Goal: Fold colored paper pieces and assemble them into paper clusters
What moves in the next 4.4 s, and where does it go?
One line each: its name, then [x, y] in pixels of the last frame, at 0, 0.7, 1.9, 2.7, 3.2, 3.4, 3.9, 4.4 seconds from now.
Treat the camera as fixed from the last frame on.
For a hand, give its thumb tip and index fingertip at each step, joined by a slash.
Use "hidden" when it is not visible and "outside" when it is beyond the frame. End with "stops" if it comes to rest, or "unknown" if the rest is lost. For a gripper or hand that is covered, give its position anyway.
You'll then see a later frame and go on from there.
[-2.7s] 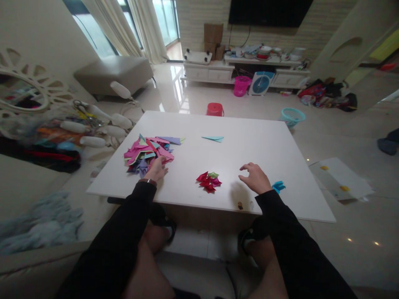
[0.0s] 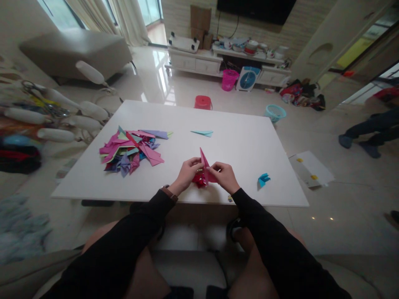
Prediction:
pink paper airplane: [206, 169] [205, 171] [205, 167] [212, 161] [209, 162] [206, 162] [212, 124] [205, 130]
left hand: [205, 164]/[205, 162] [206, 165]/[205, 164] [198, 159]/[198, 161] [196, 164]/[200, 164] [192, 162]/[197, 162] [188, 162]/[194, 162] [181, 161]/[187, 161] [179, 158]/[184, 159]
right hand: [206, 167]/[210, 173] [208, 168]/[210, 170] [211, 171]/[204, 167] [214, 160]/[216, 161] [215, 162]/[217, 164] [215, 159]/[217, 160] [215, 124]/[218, 125] [208, 131]/[211, 126]

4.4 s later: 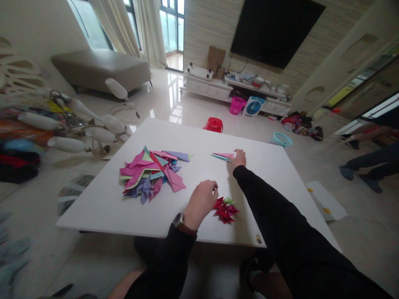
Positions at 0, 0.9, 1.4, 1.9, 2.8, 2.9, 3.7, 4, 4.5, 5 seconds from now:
pink paper airplane: [174, 179] [174, 179] [171, 177] [195, 165] [247, 193] [250, 195] [248, 212] [250, 213] [260, 217] [256, 216]
left hand: [215, 191]/[219, 191] [217, 189]/[220, 190] [216, 185]/[220, 186] [210, 181]/[214, 178] [255, 197]/[249, 193] [258, 199]/[251, 193] [244, 199]/[243, 201] [247, 199]/[246, 199] [253, 203]/[249, 203] [250, 203]/[247, 201]
right hand: [230, 157]/[233, 152] [202, 161]/[203, 161] [173, 180]/[177, 180] [201, 175]/[203, 181] [248, 202]/[248, 209] [250, 202]/[249, 207] [247, 202]/[245, 200] [247, 201]/[247, 201] [252, 207]/[253, 200] [251, 205]/[252, 201]

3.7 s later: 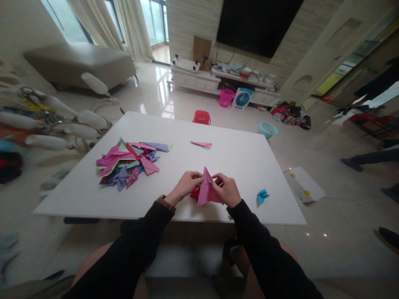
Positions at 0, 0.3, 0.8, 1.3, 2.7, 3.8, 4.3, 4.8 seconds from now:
pink paper airplane: [208, 189] [209, 189] [215, 191] [213, 191] [209, 181] [198, 142] [202, 143] [202, 143]
pink paper airplane: [148, 164] [148, 164] [148, 164] [148, 164] [148, 164] [148, 164] [148, 164] [170, 155]
left hand: [207, 178]/[207, 181] [210, 178]/[211, 179] [214, 181]/[212, 181] [212, 182]/[212, 181] [202, 167]/[203, 172] [189, 167]/[193, 165] [182, 163]/[184, 160] [175, 161]/[177, 157]
right hand: [212, 182]/[210, 181] [211, 181]/[211, 181] [214, 185]/[217, 179] [215, 184]/[217, 181] [212, 183]/[212, 185] [200, 145]/[199, 147] [153, 158]/[159, 161] [171, 163]/[174, 164]

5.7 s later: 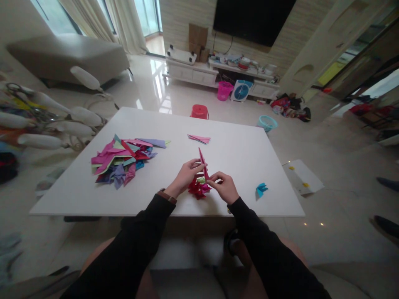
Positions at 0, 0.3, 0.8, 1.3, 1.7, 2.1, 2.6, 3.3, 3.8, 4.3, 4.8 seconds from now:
pink paper airplane: [204, 166] [203, 171] [207, 181] [210, 181] [208, 182] [207, 178] [210, 181] [207, 179] [208, 165] [200, 139] [195, 135]
left hand: [207, 165]/[205, 163] [203, 166]/[204, 164] [209, 174]/[207, 175] [212, 174]/[206, 173] [211, 173]/[206, 170] [211, 171]/[206, 169] [209, 170]/[206, 168] [202, 166]/[200, 170] [195, 170]/[192, 174] [185, 167]/[184, 171] [181, 166]/[183, 169]
right hand: [207, 180]/[211, 183] [214, 174]/[217, 179] [211, 174]/[211, 177] [211, 174]/[210, 177] [211, 177]/[212, 175] [207, 177]/[209, 176] [213, 173]/[213, 176] [208, 179]/[210, 178] [211, 168]/[209, 170] [202, 140]/[203, 142] [197, 135]/[199, 135]

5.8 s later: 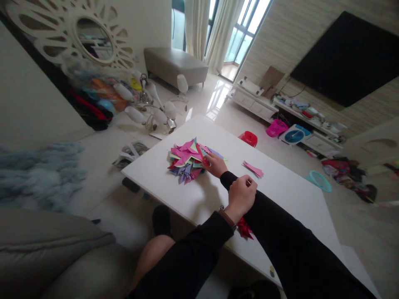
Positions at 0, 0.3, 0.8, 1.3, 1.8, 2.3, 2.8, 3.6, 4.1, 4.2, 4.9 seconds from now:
light blue paper airplane: [203, 153] [204, 153] [234, 156] [269, 210] [282, 219] [283, 221] [282, 222] [285, 230] [277, 229] [278, 230] [287, 229]
left hand: [254, 183]/[256, 188] [249, 177]/[251, 183] [248, 178]/[250, 181] [276, 211]/[273, 211] [292, 225]/[279, 226] [295, 226]/[282, 223] [294, 226]/[284, 219] [296, 227]/[285, 223] [287, 227]/[280, 219] [286, 227]/[281, 221] [298, 238]/[289, 225]
right hand: [201, 164]/[203, 162] [204, 157]/[205, 155] [241, 160]/[242, 161] [281, 222]/[280, 221] [281, 226]/[281, 223] [285, 228]/[285, 226] [289, 229]/[287, 226] [288, 230]/[286, 225] [291, 228]/[285, 226] [290, 227]/[284, 226] [294, 227]/[290, 229]

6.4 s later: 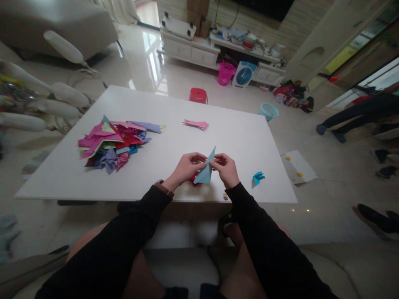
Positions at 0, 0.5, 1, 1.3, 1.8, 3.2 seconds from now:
light blue paper airplane: [206, 168] [207, 165] [206, 164] [204, 167] [198, 162] [190, 119]
left hand: [210, 163]/[208, 160] [211, 163]/[210, 159] [207, 160]/[209, 157] [206, 162]/[206, 161] [199, 156]/[195, 159] [170, 144]/[170, 143]
right hand: [209, 162]/[212, 159] [209, 160]/[212, 158] [212, 159]/[215, 157] [210, 159]/[211, 161] [201, 169]/[204, 167] [197, 123]/[198, 125]

